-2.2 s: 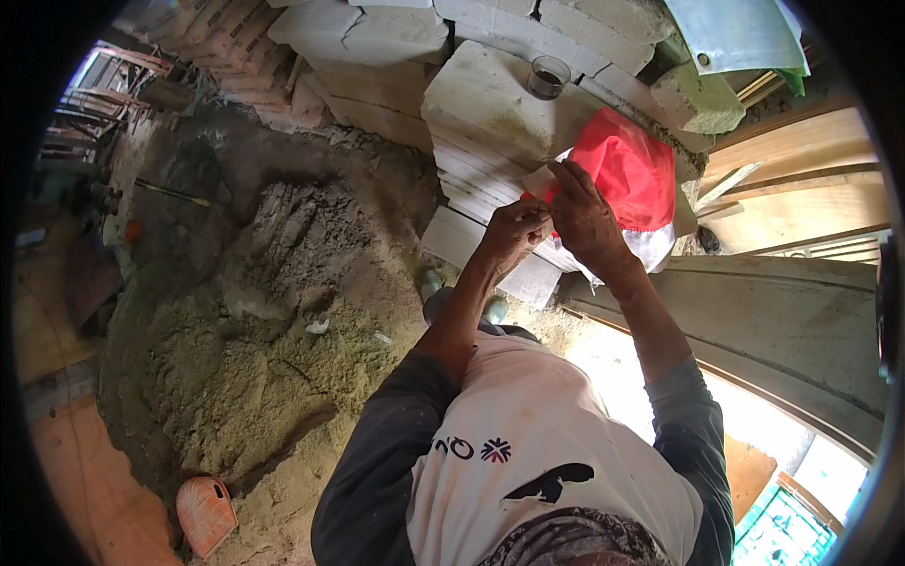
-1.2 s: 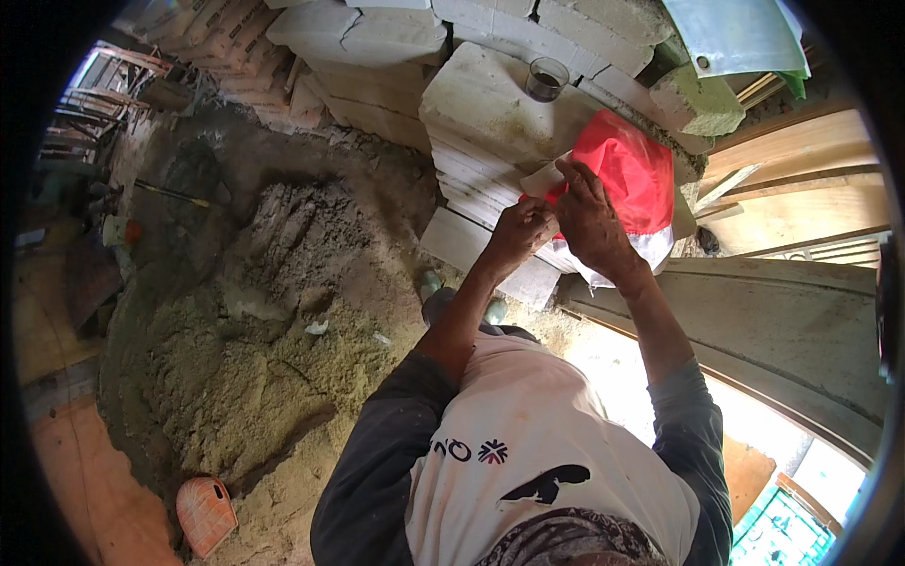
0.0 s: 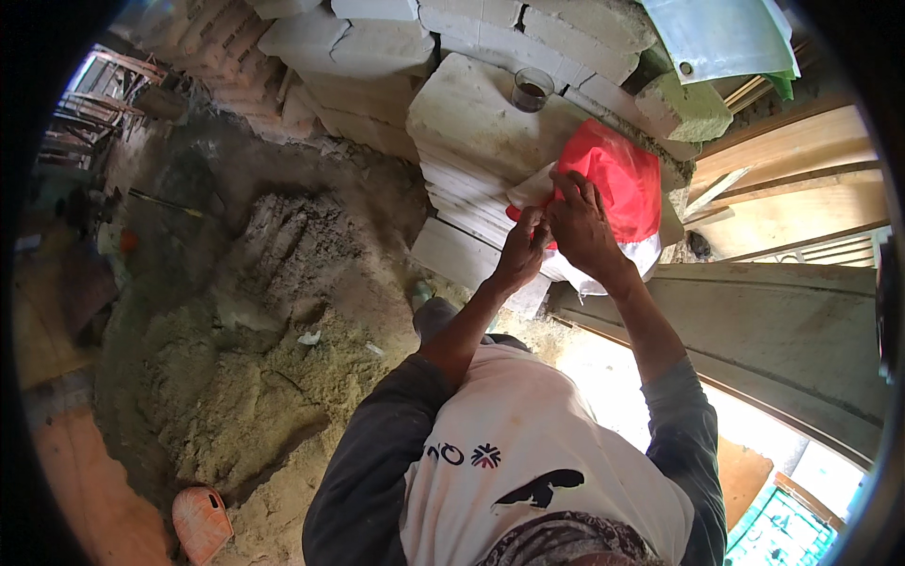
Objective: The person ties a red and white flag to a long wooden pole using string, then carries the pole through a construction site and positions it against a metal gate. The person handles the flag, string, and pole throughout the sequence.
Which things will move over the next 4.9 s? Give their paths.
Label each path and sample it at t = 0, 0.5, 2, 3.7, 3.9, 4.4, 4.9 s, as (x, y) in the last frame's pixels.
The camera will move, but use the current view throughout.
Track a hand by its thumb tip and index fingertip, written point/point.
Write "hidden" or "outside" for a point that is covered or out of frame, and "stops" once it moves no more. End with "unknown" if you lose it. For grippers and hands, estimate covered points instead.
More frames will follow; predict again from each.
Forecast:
red and white flag: (619, 188) (620, 186) (616, 189) (617, 195) (607, 193) (599, 204) (586, 200)
long wooden pole: hidden hidden hidden hidden (531, 215) (496, 250) (501, 244)
left hand: (546, 228)/(547, 218) (558, 226)/(560, 219) (559, 225)/(559, 219) (546, 249)/(543, 234) (535, 236)/(527, 224) (505, 220)/(500, 219) (501, 183)/(494, 180)
right hand: (555, 222)/(556, 216) (553, 211)/(555, 196) (571, 218)/(567, 213) (547, 201)/(546, 186) (582, 186)/(580, 182) (542, 263)/(540, 260) (502, 276)/(505, 267)

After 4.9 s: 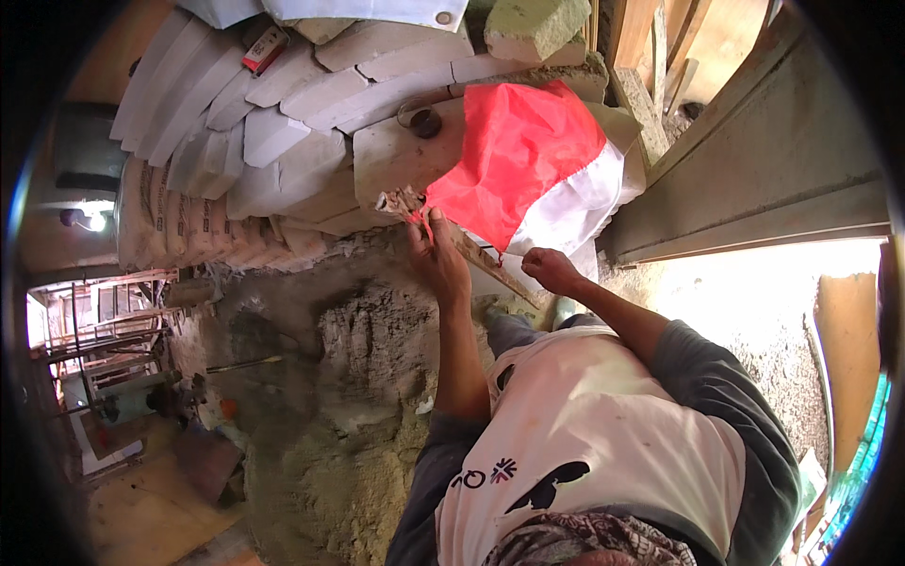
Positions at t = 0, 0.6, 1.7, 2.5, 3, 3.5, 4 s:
red and white flag: (530, 163) (531, 164) (537, 159) (562, 170) (559, 158) (556, 158) (547, 163)
long wooden pole: (474, 255) (471, 236) (472, 234) (502, 227) (522, 228) (525, 228) (519, 240)
left hand: (435, 212)/(435, 211) (437, 186)/(426, 176) (442, 158)/(445, 147) (491, 235)/(499, 218) (503, 236)/(506, 234) (510, 242)/(510, 239) (523, 258)/(515, 250)
right hand: (521, 270)/(522, 260) (492, 248)/(483, 249) (473, 255)/(497, 244) (482, 268)/(496, 260) (505, 257)/(518, 245) (513, 248)/(526, 243) (516, 260)/(527, 255)

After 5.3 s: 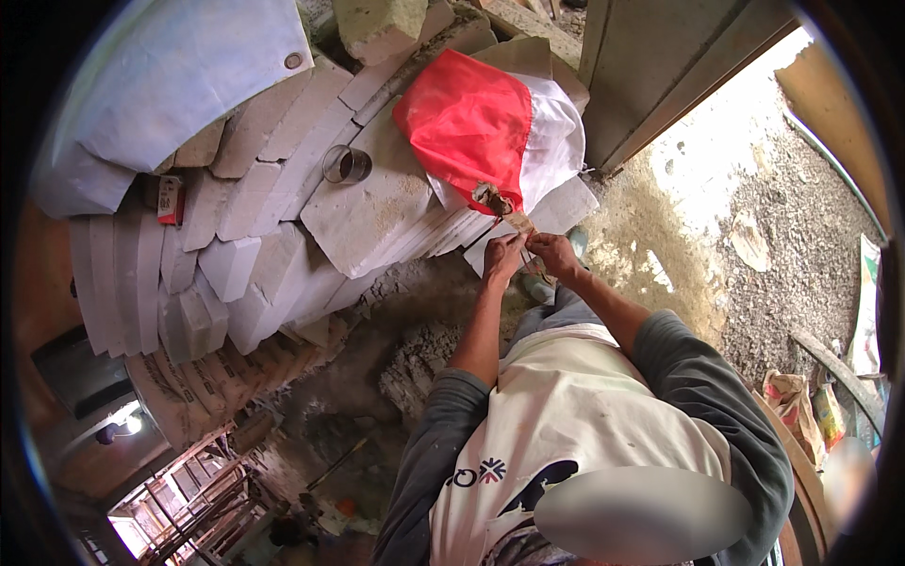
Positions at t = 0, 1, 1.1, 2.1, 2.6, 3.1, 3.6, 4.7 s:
right hand: (525, 243)/(524, 245) (530, 244)/(528, 247) (528, 244)/(527, 248) (529, 234)/(529, 242) (529, 241)/(531, 246) (528, 239)/(531, 241) (524, 239)/(525, 245) (529, 222)/(535, 220)

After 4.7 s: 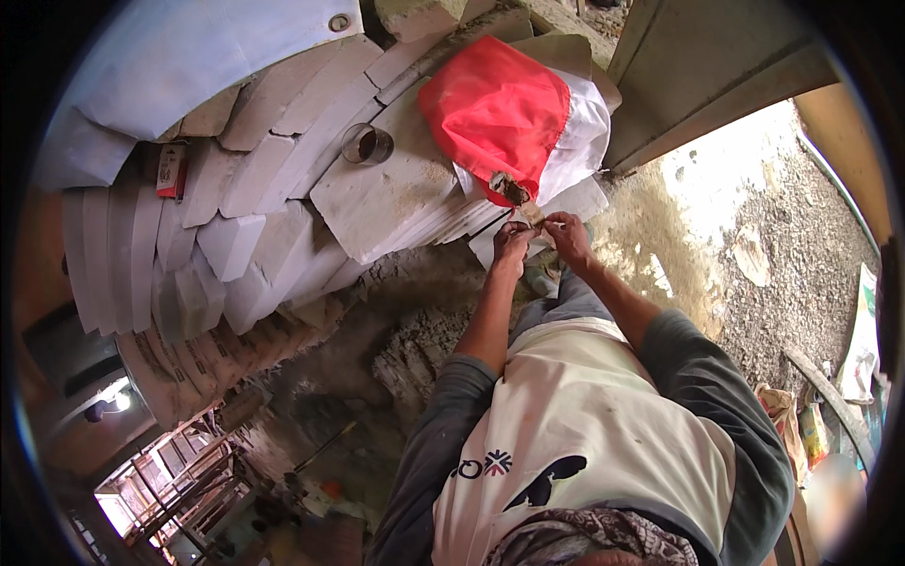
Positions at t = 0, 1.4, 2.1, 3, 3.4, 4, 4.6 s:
long wooden pole: (529, 212) (541, 206) (544, 203) (554, 202) (552, 207) (556, 200) (557, 195)
left hand: (539, 229)/(527, 228) (545, 222)/(536, 216) (547, 223)/(538, 217) (552, 220)/(546, 213) (538, 215)/(532, 208) (550, 221)/(553, 221) (556, 226)/(557, 216)
right hand: (546, 219)/(551, 217) (558, 225)/(558, 224) (553, 223)/(552, 228) (565, 210)/(570, 207) (571, 209)/(575, 206) (569, 218)/(568, 214) (551, 228)/(547, 221)

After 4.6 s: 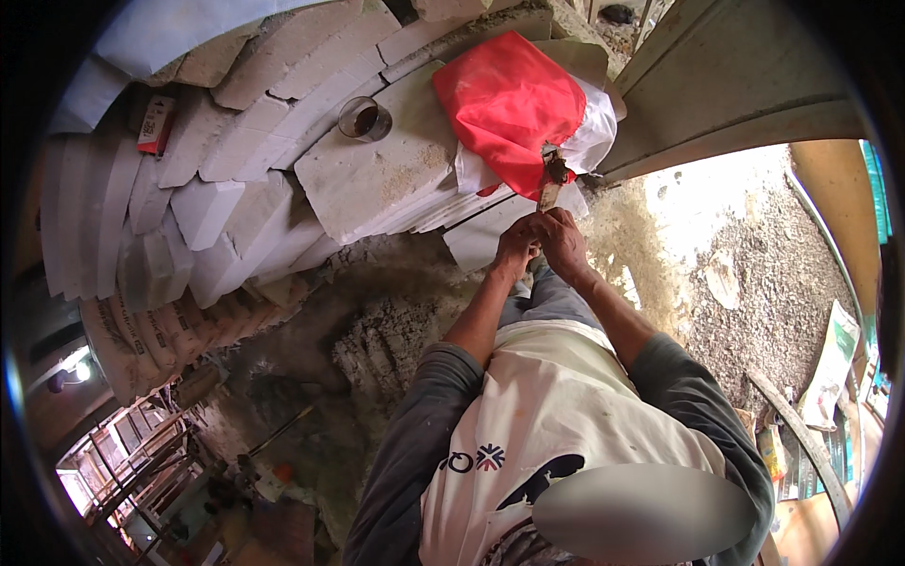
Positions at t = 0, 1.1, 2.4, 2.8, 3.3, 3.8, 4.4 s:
red and white flag: (523, 112) (521, 113) (520, 114) (517, 114) (514, 115) (515, 115) (504, 125)
long wooden pole: (547, 198) (543, 198) (540, 196) (538, 195) (540, 199) (544, 202) (514, 194)
left hand: (541, 229)/(543, 219) (538, 221)/(541, 217) (538, 214)/(539, 216) (537, 216)/(537, 215) (534, 226)/(536, 216) (524, 219)/(523, 218) (525, 214)/(533, 201)
right hand: (537, 231)/(534, 223) (543, 214)/(544, 216) (544, 215)/(540, 215) (540, 214)/(536, 217) (539, 218)/(543, 223) (547, 210)/(543, 216) (524, 208)/(530, 196)

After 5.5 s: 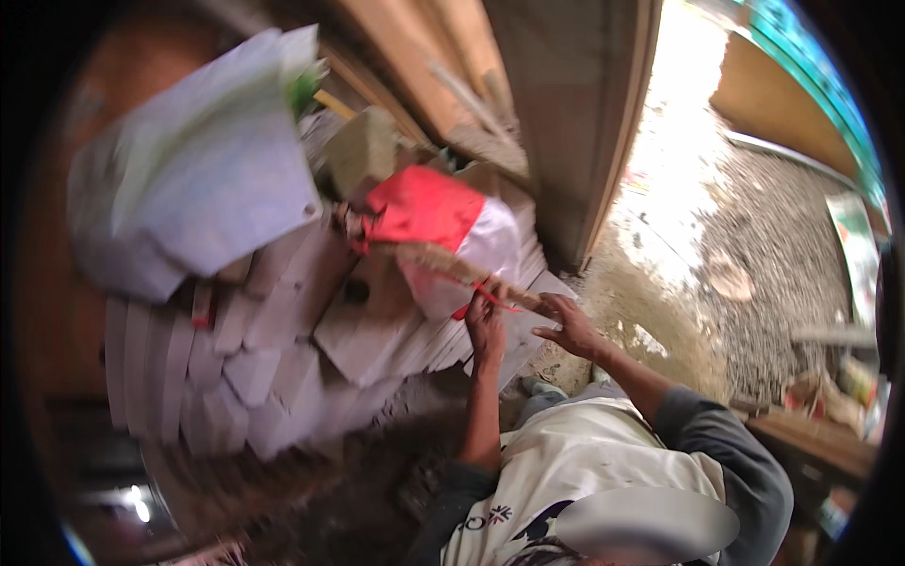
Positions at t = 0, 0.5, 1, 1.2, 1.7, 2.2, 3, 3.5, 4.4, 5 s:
red and white flag: (445, 229) (448, 219) (464, 232) (465, 241) (467, 247) (463, 248) (470, 231) (545, 176) (537, 221) (540, 220)
long wooden pole: (481, 280) (506, 245) (529, 283) (525, 294) (540, 303) (576, 257) (570, 240) (624, 195) (592, 248) (580, 269)
left hand: (502, 289)/(497, 276) (508, 265)/(480, 256) (516, 269)/(506, 275) (510, 278)/(505, 293) (505, 275)/(501, 292) (573, 318)/(550, 308) (624, 308)/(627, 309) (644, 283)/(644, 264) (605, 284)/(609, 286) (612, 287)/(614, 288)
right hand: (536, 327)/(544, 294) (589, 327)/(592, 316) (614, 345)/(611, 336) (615, 351)/(614, 340) (618, 355)/(615, 345) (625, 311)/(633, 314) (626, 291)/(621, 299) (666, 247)/(647, 242) (633, 283)/(627, 268) (635, 289)/(628, 279)

